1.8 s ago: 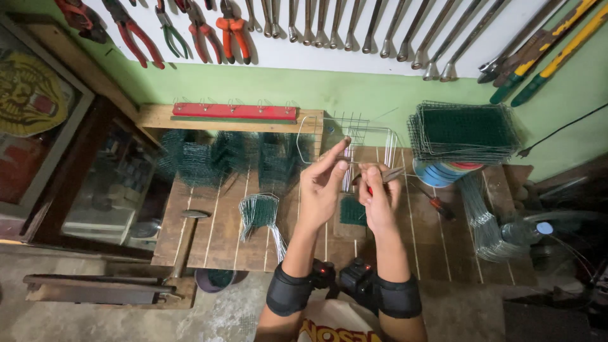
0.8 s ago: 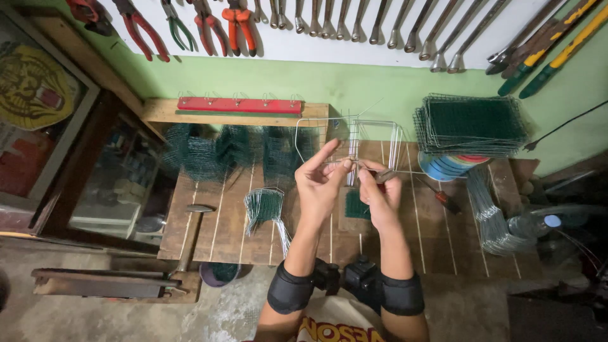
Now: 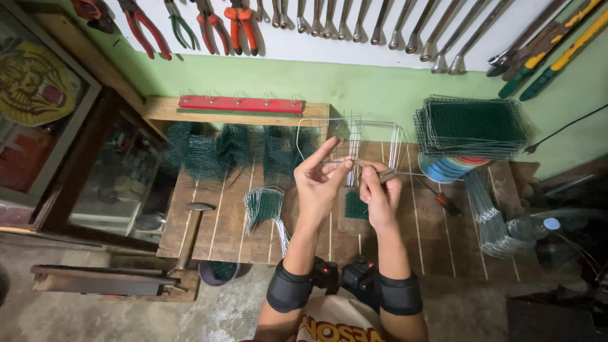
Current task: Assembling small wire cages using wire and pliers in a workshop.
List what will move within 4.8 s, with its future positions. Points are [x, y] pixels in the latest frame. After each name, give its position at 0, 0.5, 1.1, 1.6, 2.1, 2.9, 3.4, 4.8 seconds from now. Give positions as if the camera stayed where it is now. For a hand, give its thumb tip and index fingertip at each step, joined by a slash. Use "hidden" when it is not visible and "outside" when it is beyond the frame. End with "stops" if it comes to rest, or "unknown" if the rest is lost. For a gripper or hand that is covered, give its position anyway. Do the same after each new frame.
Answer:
bent wire frame with mesh panel: [339, 141] [342, 142] [345, 144] [345, 150] [341, 154] [334, 153] [317, 148] [329, 150]
red-handled pliers: [384, 180] [382, 184] [385, 183] [389, 179] [387, 177] [372, 183] [363, 183] [376, 158]
left hand: [348, 165]/[335, 138] [349, 166]/[336, 138] [354, 168]/[342, 142] [356, 169]/[348, 150] [354, 172]/[349, 158] [350, 170]/[348, 154] [339, 166]/[328, 147] [344, 175]/[334, 147]
right hand: [368, 169]/[359, 164] [362, 170]/[360, 165] [366, 170]/[366, 167] [370, 170]/[369, 170] [369, 168]/[370, 166] [365, 167]/[362, 173] [356, 171]/[348, 187] [354, 174]/[367, 154]

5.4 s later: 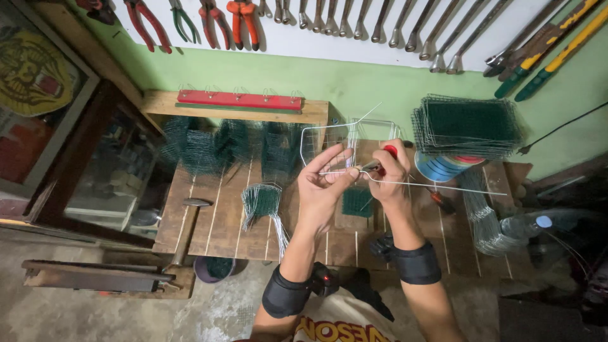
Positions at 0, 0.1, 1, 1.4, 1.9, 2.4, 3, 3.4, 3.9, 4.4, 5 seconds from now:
bent wire frame with mesh panel: [336, 149] [337, 150] [329, 156] [339, 150] [344, 154] [340, 150] [340, 151] [345, 151] [345, 151] [340, 142] [357, 143]
red-handled pliers: [382, 160] [382, 161] [372, 185] [390, 163] [389, 162] [389, 164] [389, 164] [393, 165] [395, 168] [381, 186] [407, 178]
left hand: [353, 174]/[342, 146] [353, 173]/[342, 147] [352, 174]/[342, 157] [354, 172]/[342, 145] [356, 176]/[347, 148] [356, 175]/[344, 145] [357, 174]/[346, 148] [359, 176]/[351, 148] [363, 175]/[354, 149] [355, 165]/[336, 138] [375, 165]/[358, 134]
right hand: [357, 169]/[374, 155] [357, 168]/[374, 156] [363, 177]/[358, 177] [365, 175]/[380, 159] [364, 181]/[381, 160] [368, 176]/[383, 167] [368, 177]/[383, 165] [372, 179]/[387, 165] [373, 176]/[389, 170] [363, 186]/[370, 174] [388, 171]/[383, 167]

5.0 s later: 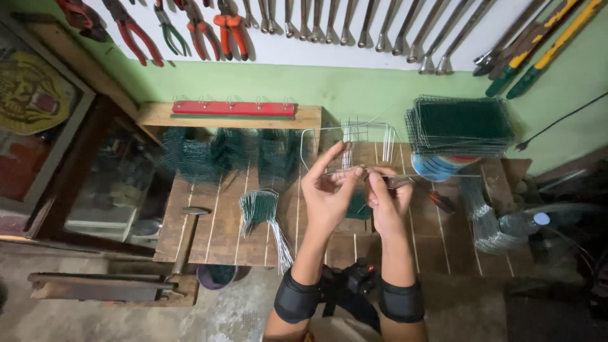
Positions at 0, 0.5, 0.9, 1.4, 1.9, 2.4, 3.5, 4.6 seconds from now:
bent wire frame with mesh panel: [341, 150] [360, 150] [370, 145] [371, 139] [376, 144] [379, 145] stops
red-handled pliers: [393, 183] [409, 188] [420, 185] [423, 181] [424, 183] [433, 177] [431, 176] [420, 164]
left hand: [358, 172]/[341, 142] [376, 172]/[358, 139] [386, 169]/[366, 136] [386, 163]/[367, 131] [394, 167]/[373, 137] [403, 168]/[384, 141] [399, 167]/[384, 146] [395, 165]/[375, 136]
right hand: [374, 176]/[370, 172] [388, 174]/[386, 174] [395, 173]/[400, 169] [399, 166]/[400, 163] [404, 167]/[408, 163] [408, 171]/[412, 164] [407, 169]/[409, 167] [403, 167]/[408, 165]

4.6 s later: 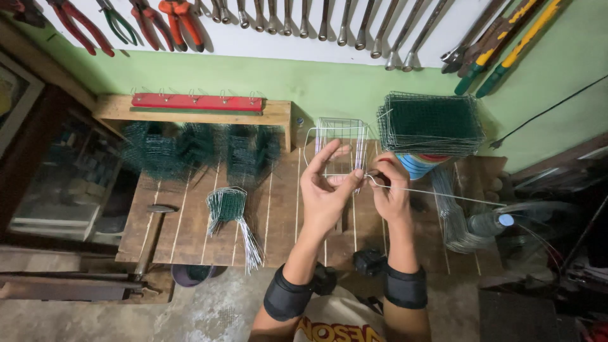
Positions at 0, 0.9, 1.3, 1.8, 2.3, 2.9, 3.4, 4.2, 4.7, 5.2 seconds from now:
bent wire frame with mesh panel: [344, 152] [340, 150] [341, 149] [345, 151] [342, 152] [334, 151] [345, 152] [341, 151] [338, 150] [335, 144]
red-handled pliers: [384, 172] [385, 171] [388, 171] [393, 174] [390, 175] [386, 183] [390, 183] [384, 180] [383, 175] [356, 174]
left hand: [356, 173]/[337, 142] [359, 174]/[339, 142] [354, 174]/[337, 139] [358, 177]/[342, 141] [356, 178]/[341, 142] [354, 175]/[335, 142] [348, 179]/[339, 146] [346, 177]/[338, 145] [339, 174]/[335, 147] [336, 165]/[330, 142]
right hand: [365, 176]/[373, 172] [362, 179]/[377, 170] [365, 176]/[380, 170] [364, 180]/[382, 172] [365, 181]/[380, 173] [354, 189]/[377, 172] [376, 170]/[368, 173] [373, 170]/[364, 169] [370, 167]/[362, 171] [352, 175]/[357, 162]

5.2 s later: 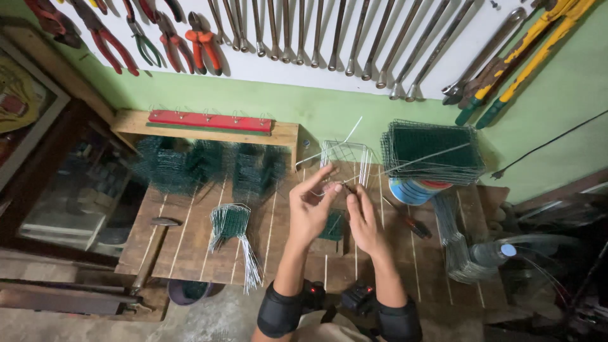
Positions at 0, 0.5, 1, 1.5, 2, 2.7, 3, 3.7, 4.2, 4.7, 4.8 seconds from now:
bent wire frame with mesh panel: [337, 167] [335, 168] [352, 183] [334, 163] [334, 167] [311, 165] [307, 169] [305, 173] [312, 193] [311, 188] [309, 185]
red-handled pliers: [357, 198] [356, 197] [364, 206] [361, 184] [358, 178] [335, 172] [332, 184] [331, 190] stops
left hand: [338, 188]/[332, 165] [338, 188]/[333, 166] [339, 200]/[355, 184] [336, 191]/[330, 157] [332, 194]/[330, 161] [316, 190]/[312, 159] [311, 192]/[307, 164] [297, 197]/[298, 164] [304, 209]/[314, 181] [306, 207]/[311, 177] [307, 207]/[309, 175]
right hand: [353, 198]/[358, 186] [350, 196]/[351, 188] [355, 198]/[351, 198] [342, 189]/[350, 174] [339, 192]/[345, 176] [320, 193]/[324, 170] [317, 194]/[323, 177] [308, 205]/[322, 184] [318, 218]/[325, 189] [313, 217]/[331, 192] [313, 214]/[332, 194]

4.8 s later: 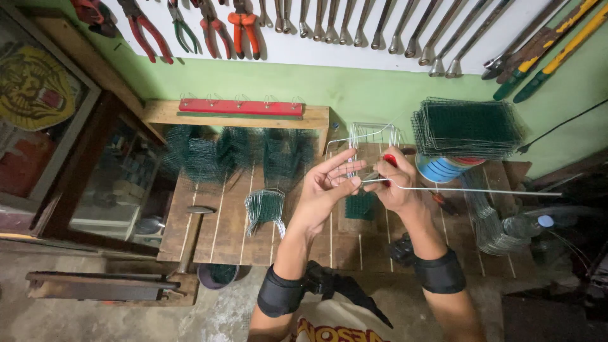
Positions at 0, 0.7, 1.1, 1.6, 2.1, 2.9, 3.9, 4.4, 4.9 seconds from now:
bent wire frame with mesh panel: [356, 161] [347, 159] [342, 162] [335, 153] [347, 145] [371, 148] [395, 131] [397, 130] [390, 137]
red-handled pliers: [381, 169] [379, 173] [376, 173] [367, 174] [386, 170] [409, 147] [434, 160] [435, 162] [425, 172]
left hand: [357, 182]/[355, 151] [355, 180]/[349, 157] [354, 181]/[348, 164] [351, 169]/[344, 153] [358, 165]/[343, 142] [350, 159]/[349, 147] [382, 163]/[373, 136] [387, 162]/[377, 134] [378, 154]/[367, 140]
right hand: [362, 189]/[376, 169] [359, 182]/[374, 165] [360, 177]/[372, 170] [356, 171]/[357, 171] [371, 161]/[367, 161] [391, 140]/[391, 143] [418, 155]/[411, 156] [421, 154]/[412, 157] [411, 159]/[404, 164]

